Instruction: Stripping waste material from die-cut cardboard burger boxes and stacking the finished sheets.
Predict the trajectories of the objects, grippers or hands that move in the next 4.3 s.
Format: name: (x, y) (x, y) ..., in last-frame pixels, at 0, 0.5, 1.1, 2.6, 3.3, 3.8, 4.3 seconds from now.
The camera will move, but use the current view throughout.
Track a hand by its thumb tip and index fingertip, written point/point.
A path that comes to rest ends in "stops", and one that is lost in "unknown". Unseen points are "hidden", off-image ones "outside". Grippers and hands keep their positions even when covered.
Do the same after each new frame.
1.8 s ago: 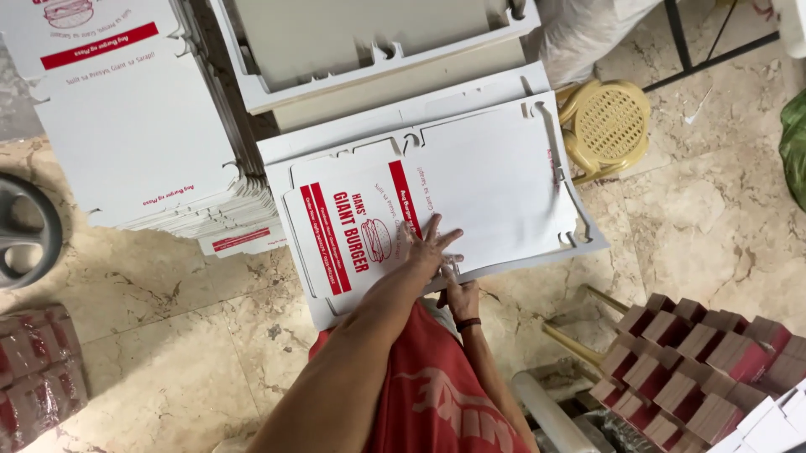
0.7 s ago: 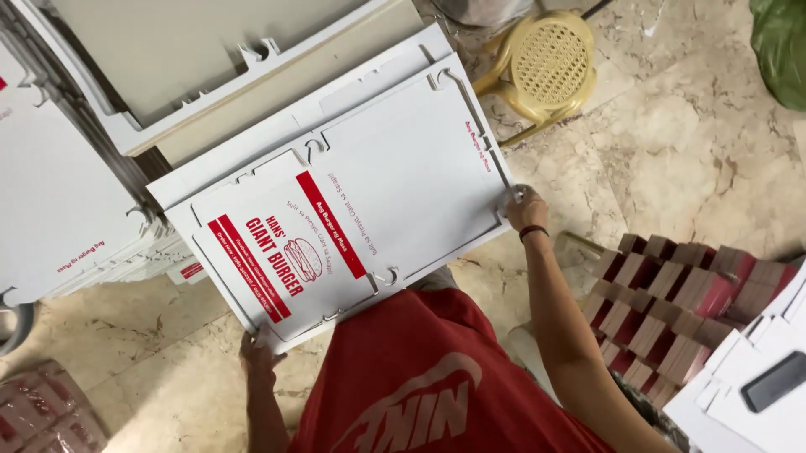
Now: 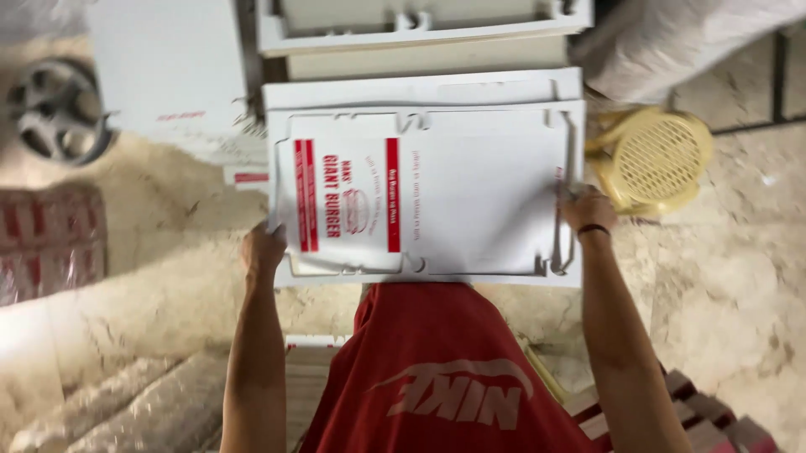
right hand: (559, 189)/(581, 196) (580, 188)/(589, 189) (588, 194)/(590, 193) (592, 174)/(601, 170) (598, 169)/(604, 166) (590, 175)/(595, 183) (589, 168)/(595, 167)

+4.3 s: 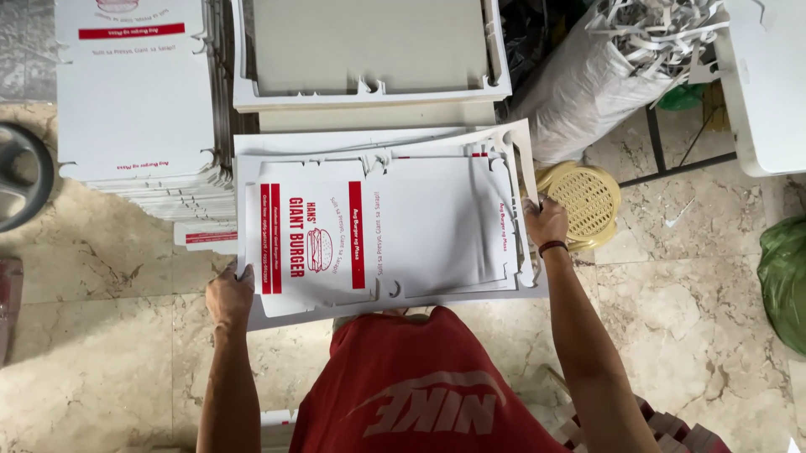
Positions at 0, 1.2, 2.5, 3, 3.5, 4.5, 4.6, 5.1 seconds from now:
left hand: (251, 268)/(240, 265) (255, 266)/(243, 265) (260, 161)/(251, 149) (255, 162)/(255, 154) (251, 156)/(254, 148) (261, 151)/(258, 151) (264, 154)/(261, 150) (248, 242)/(222, 231)
right hand: (525, 201)/(530, 201) (513, 209)/(522, 206) (505, 149)/(504, 140) (510, 148)/(513, 145) (498, 156)/(500, 150) (505, 153)/(510, 149) (504, 155)/(508, 150) (525, 246)/(525, 241)

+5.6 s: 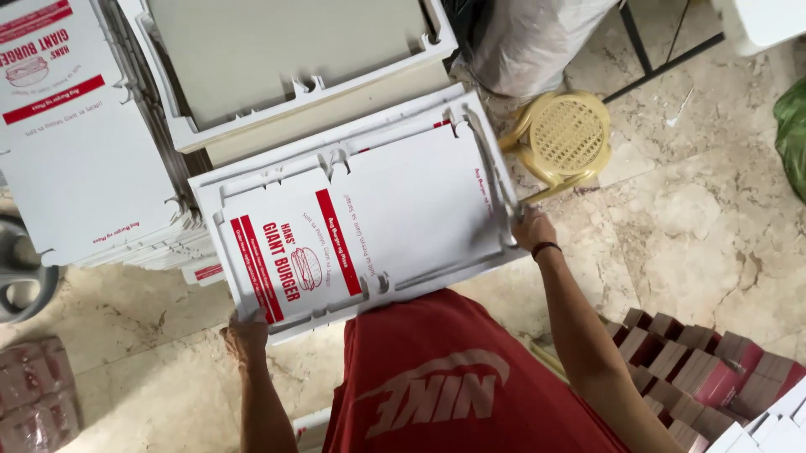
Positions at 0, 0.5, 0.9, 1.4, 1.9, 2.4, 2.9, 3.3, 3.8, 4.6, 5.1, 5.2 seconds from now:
white cardboard waste frame: (393, 296) (393, 296) (395, 298) (397, 297) (396, 297) (395, 292) (363, 250) (315, 133) (321, 106) (328, 112) stops
left hand: (264, 307)/(238, 309) (263, 312)/(250, 313) (264, 315)/(256, 318) (264, 315)/(256, 317) (249, 302)/(241, 306) (225, 297)/(224, 301) (157, 257)/(157, 287) (93, 119)/(95, 132) (166, 102)/(169, 123) (184, 114)/(176, 122) (225, 151)/(223, 138) (225, 150)/(223, 136)
right hand: (510, 219)/(519, 217) (497, 182)/(503, 179) (504, 177)/(506, 168) (503, 181)/(509, 181) (507, 193)/(515, 189) (516, 180)/(519, 175) (512, 125)/(522, 142) (483, 15)/(484, 21) outside outside (409, 90)/(411, 81) (410, 91)/(411, 80)

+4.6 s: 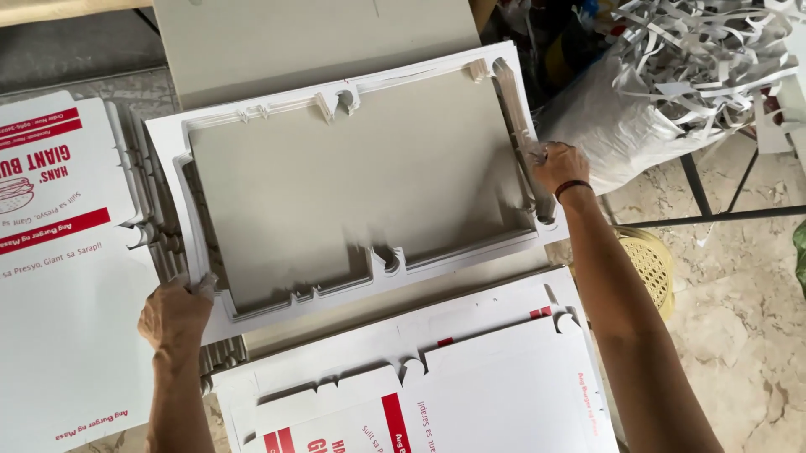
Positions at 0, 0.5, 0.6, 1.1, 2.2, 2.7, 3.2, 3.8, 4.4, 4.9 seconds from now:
die-cut burger box blanks: (441, 403) (441, 403) (441, 403) (437, 433) (454, 451) outside outside outside (63, 265) (57, 247)
white cardboard waste frame: (393, 277) (391, 284) (391, 280) (278, 320) stops
left hand: (211, 283)/(197, 286) (260, 330)/(259, 310) (260, 328)/(258, 307) (255, 443)/(203, 421) outside outside outside outside outside outside
right hand: (535, 156)/(544, 151) (488, 254)/(491, 243) (487, 251)/(488, 237) (569, 351)/(593, 333) unknown

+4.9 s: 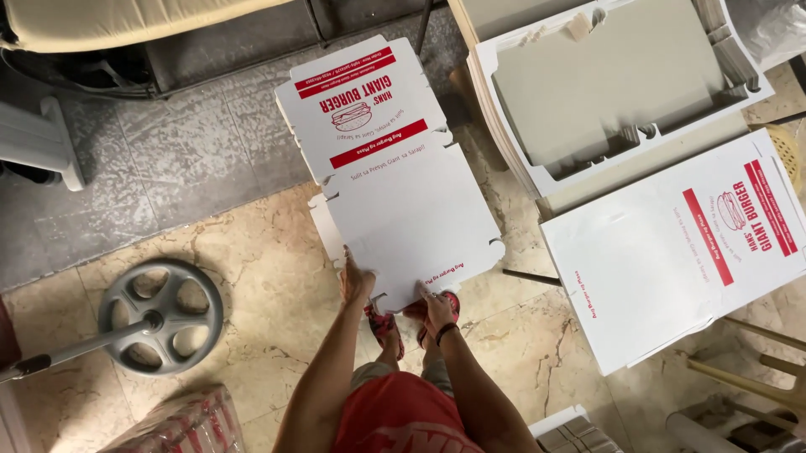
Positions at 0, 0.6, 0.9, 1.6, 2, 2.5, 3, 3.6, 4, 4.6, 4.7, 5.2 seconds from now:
unstripped printed burger box sheets: (680, 249) (680, 249) (680, 249) (701, 247) (700, 246) (695, 246) (705, 246) (682, 246) (684, 248) (736, 248) (724, 247) (700, 246)
left hand: (373, 270)/(345, 247) (412, 319)/(404, 294) (549, 345)/(526, 326) (602, 335)/(579, 324) (596, 338)/(587, 334) (587, 335)/(565, 330) (575, 327)/(557, 334) (584, 331)/(560, 327) (594, 335)/(567, 330) (632, 364)/(610, 338) (625, 380)/(609, 355) (644, 374)/(628, 356)
right hand: (420, 284)/(418, 293) (504, 390)/(499, 393) outside outside (753, 350)/(744, 354) outside/(797, 253) outside/(799, 256) outside/(799, 256) outside/(798, 256) outside outside outside/(774, 302)

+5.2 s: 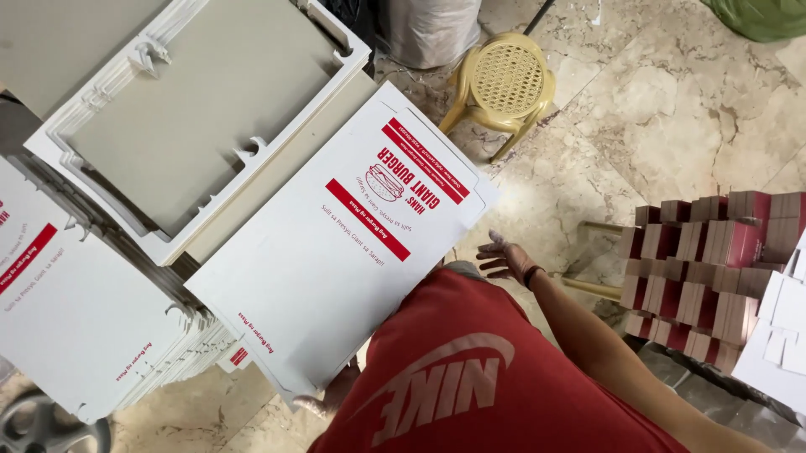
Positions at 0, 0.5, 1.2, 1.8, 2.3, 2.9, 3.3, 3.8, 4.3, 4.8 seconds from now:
left hand: (339, 381)/(340, 361) (330, 330)/(332, 315) (316, 354)/(318, 345) (393, 245)/(374, 243) (457, 189)/(401, 163) (386, 167)/(358, 140) (373, 168)/(355, 135) (400, 207)/(406, 165) (367, 237)/(374, 209) (371, 317)/(385, 281)
right hand: (491, 231)/(479, 249) (497, 213)/(471, 232) (478, 208)/(478, 210) (479, 199)/(484, 200) (484, 216)/(488, 241) (498, 180)/(497, 192) (411, 108)/(424, 132) (389, 127)/(412, 133) (503, 193)/(514, 192) (407, 298)/(407, 309)

